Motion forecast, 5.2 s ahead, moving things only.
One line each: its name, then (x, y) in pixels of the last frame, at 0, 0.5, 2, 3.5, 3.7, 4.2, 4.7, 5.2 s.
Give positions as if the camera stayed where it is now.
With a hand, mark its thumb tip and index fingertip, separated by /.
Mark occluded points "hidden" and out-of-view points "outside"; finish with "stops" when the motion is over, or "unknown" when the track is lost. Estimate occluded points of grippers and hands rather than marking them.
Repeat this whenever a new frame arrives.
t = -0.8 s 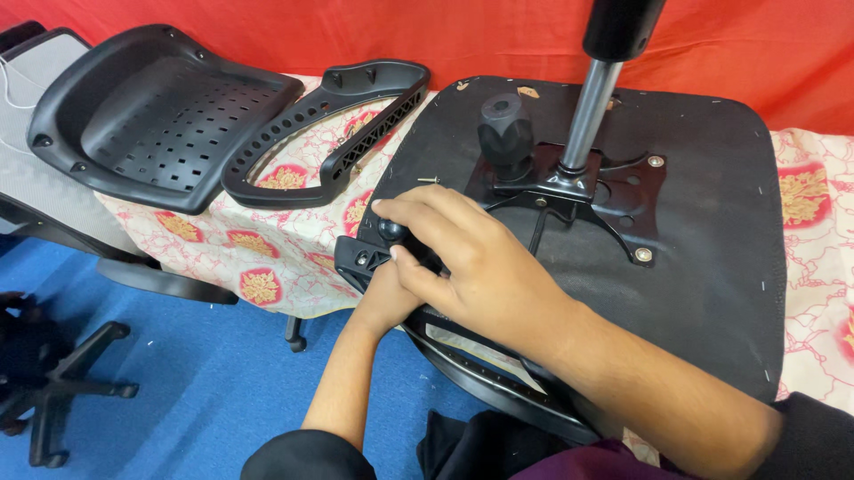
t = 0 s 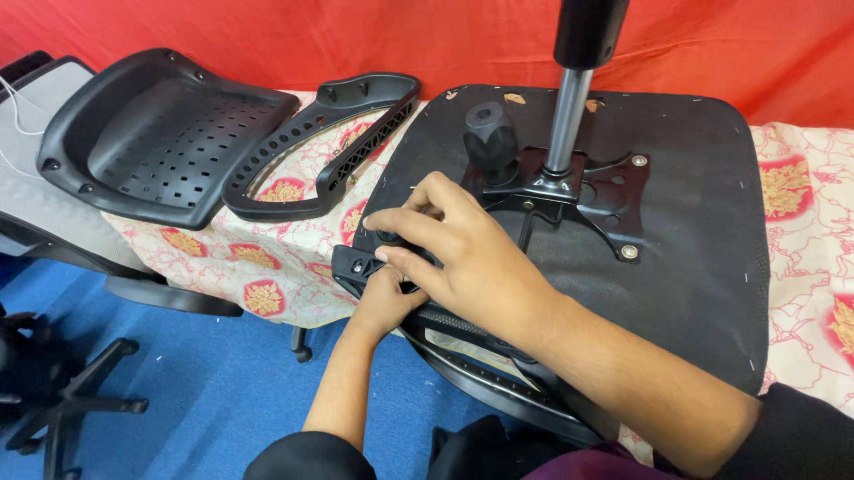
black-handled screwdriver: (396, 247) (401, 245) (401, 235) (402, 235) (410, 234) (402, 230) (397, 236) (394, 235)
right hand: (388, 264)/(371, 221) (393, 260)/(375, 216) (381, 244)/(375, 200) (394, 247)/(378, 201) (396, 247)/(390, 205) (399, 241)/(379, 190) (378, 251)/(373, 206) (388, 250)/(369, 201)

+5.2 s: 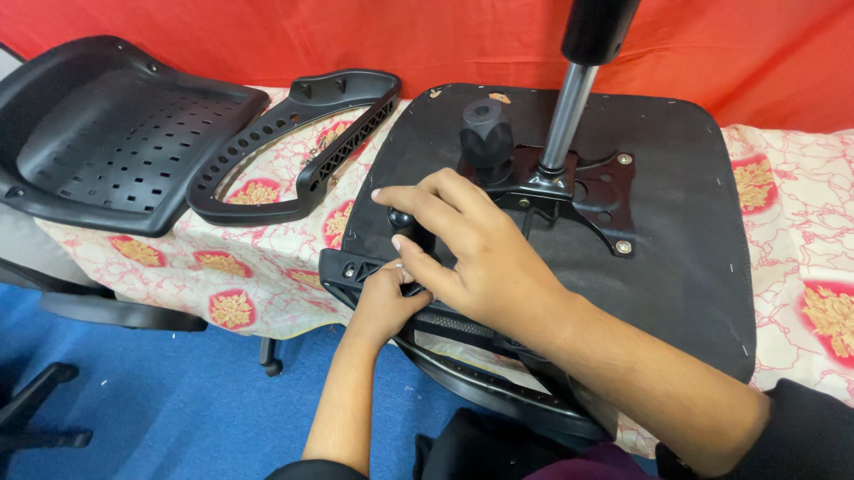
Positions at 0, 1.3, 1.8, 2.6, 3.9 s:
black-handled screwdriver: (412, 235) (404, 231) (388, 235) (393, 233) (373, 237)
left hand: (433, 296)/(431, 278) (430, 297)/(434, 288) (432, 303)/(434, 290) (425, 304)/(433, 290) (408, 292)/(434, 288)
right hand: (405, 251)/(385, 199) (404, 252)/(388, 195) (395, 251)/(376, 190) (401, 233)/(395, 172) (379, 229)/(368, 170)

